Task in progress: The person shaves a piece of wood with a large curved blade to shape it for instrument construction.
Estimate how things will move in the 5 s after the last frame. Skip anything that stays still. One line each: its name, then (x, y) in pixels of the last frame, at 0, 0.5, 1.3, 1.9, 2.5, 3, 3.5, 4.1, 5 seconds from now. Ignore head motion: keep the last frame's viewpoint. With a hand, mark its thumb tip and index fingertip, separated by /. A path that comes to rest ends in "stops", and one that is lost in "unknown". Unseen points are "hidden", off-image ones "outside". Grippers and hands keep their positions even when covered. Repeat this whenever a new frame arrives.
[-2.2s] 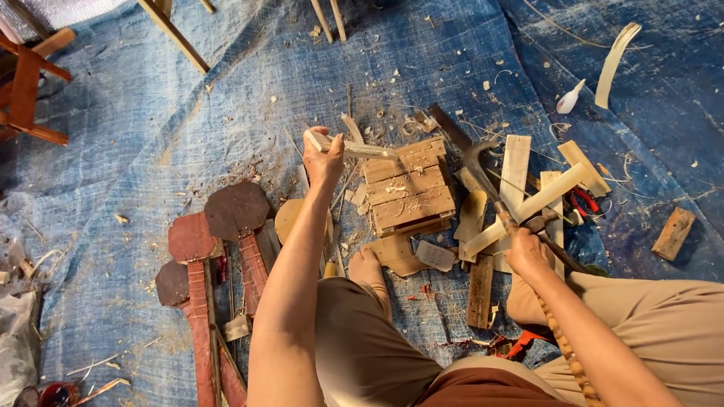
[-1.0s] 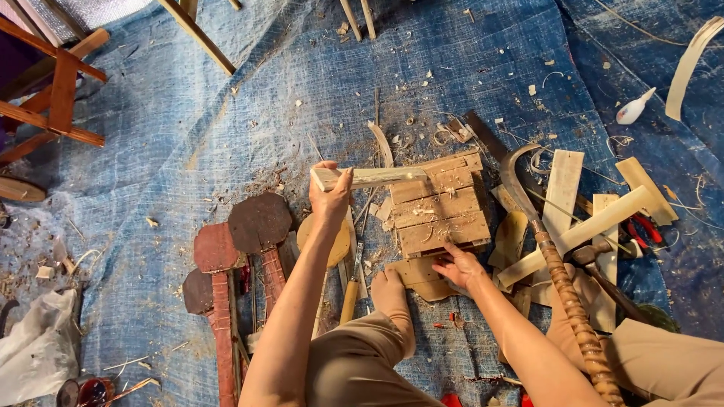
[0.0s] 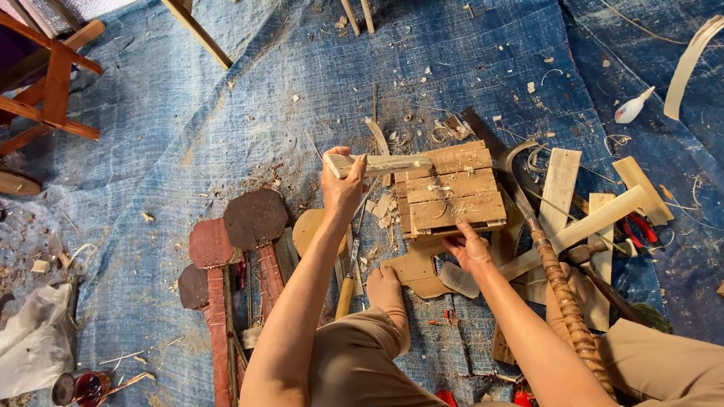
large curved blade with long wooden handle: (549, 257) (549, 257) (549, 257) (549, 257) (544, 242) (467, 264) (468, 258) (456, 254) (470, 249)
left hand: (364, 154)/(347, 149) (362, 154)/(345, 151) (355, 155)/(338, 150) (362, 158)/(346, 152) (374, 150)/(362, 143) (363, 143)/(353, 137) (358, 145)/(349, 138) (355, 145)/(344, 141) (361, 138)/(352, 133)
right hand: (457, 218)/(460, 227) (464, 203)/(467, 211) (453, 206)/(460, 201) (458, 221)/(473, 228) (534, 275)/(549, 257) (470, 297)/(475, 293) (470, 291)/(474, 287) (462, 294)/(465, 289) (466, 285)/(473, 282)

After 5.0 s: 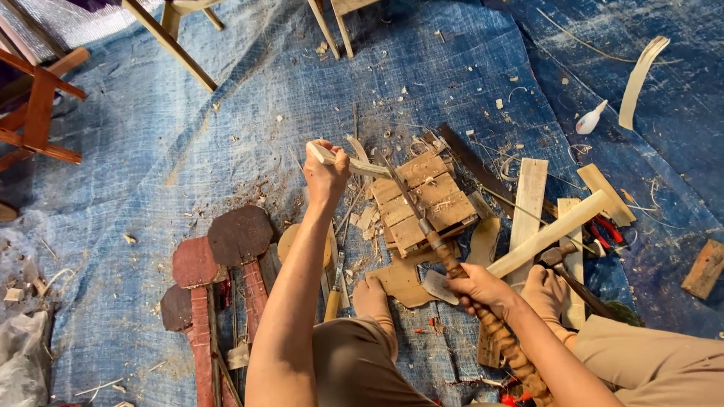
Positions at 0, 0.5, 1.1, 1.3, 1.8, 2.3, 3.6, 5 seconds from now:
pale angled wood piece: (352, 165) (345, 163) (351, 165) (348, 165) (352, 164) (350, 167) (346, 168) (358, 178)
large curved blade with long wooden handle: (440, 248) (422, 249) (429, 253) (436, 249) (421, 251) (438, 251) (437, 251) (509, 289)
left hand: (338, 149)/(330, 145) (330, 149)/(321, 143) (337, 152)/(328, 147) (333, 150)/(325, 145) (337, 151)/(328, 145) (335, 151)/(328, 146) (333, 153)/(325, 148) (347, 166)/(336, 158)
right hand: (442, 286)/(448, 283) (435, 293)/(435, 288) (435, 295)/(442, 291) (436, 292)/(443, 288) (429, 298)/(433, 292) (440, 291)/(448, 289) (443, 285)/(447, 283) (514, 347)/(520, 348)

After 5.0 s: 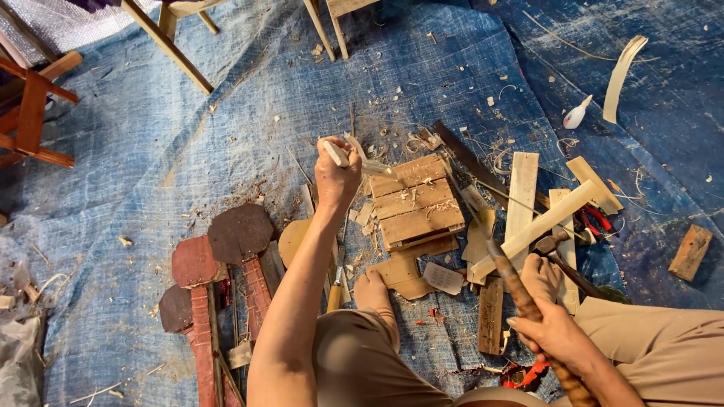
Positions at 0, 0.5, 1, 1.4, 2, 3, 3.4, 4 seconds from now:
pale angled wood piece: (361, 163) (349, 156) stops
large curved blade with long wooden handle: (506, 268) (427, 233) (422, 233) (432, 230) (431, 231) (432, 232) (426, 238) (421, 235)
left hand: (350, 152)/(340, 143) (334, 143)/(326, 140) stops
right hand: (512, 323)/(518, 323) (439, 270)/(444, 268) (433, 274)/(436, 270) (439, 265)/(443, 264) (436, 273)/(443, 270) (438, 268)/(444, 268) (434, 278)/(437, 272) (429, 277)/(435, 274)

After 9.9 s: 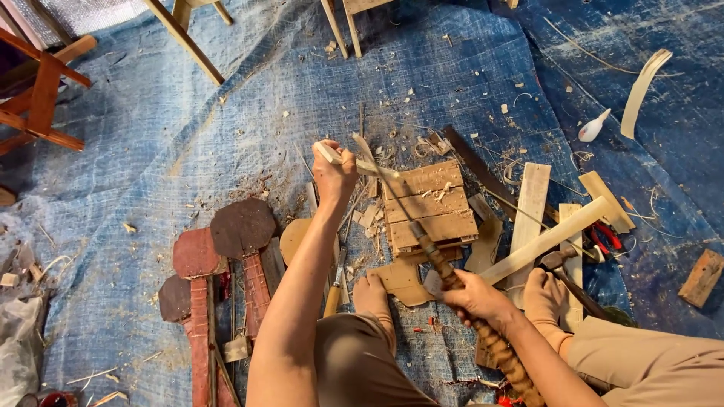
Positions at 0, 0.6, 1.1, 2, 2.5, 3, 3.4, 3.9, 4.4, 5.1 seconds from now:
large curved blade with long wooden handle: (432, 251) (432, 249) (441, 249) (439, 248) (443, 251) (424, 248) (444, 253) (531, 244) (500, 261) (436, 247)
right hand: (438, 295)/(442, 289) (439, 295)/(441, 289) (444, 285)/(450, 284) (442, 290)/(447, 286) (446, 289)/(452, 287) (434, 297)/(438, 292) (446, 288)/(452, 287) (521, 283)/(530, 282) (498, 297)/(506, 294) (445, 293)/(450, 285)

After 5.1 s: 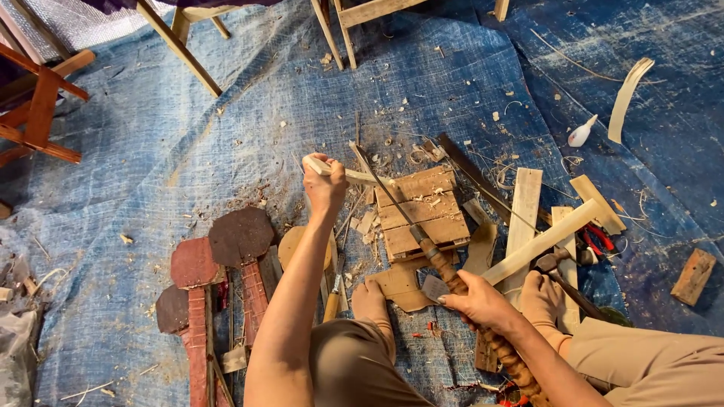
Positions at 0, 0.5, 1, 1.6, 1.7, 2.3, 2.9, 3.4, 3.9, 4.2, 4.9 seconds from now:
large curved blade with long wooden handle: (433, 253) (431, 250) (435, 246) (414, 250) (433, 249) (424, 251) (435, 249) (420, 248) (434, 251) (425, 251) (433, 254)
right hand: (443, 299)/(448, 291) (437, 290)/(444, 288) (438, 289)/(446, 284) (425, 301)/(430, 291) (438, 295)/(443, 288) (430, 296)/(436, 292) (439, 289)/(447, 287) (426, 296)/(433, 290) (435, 291)/(445, 289) (432, 293)/(438, 289) (434, 293)/(444, 290)

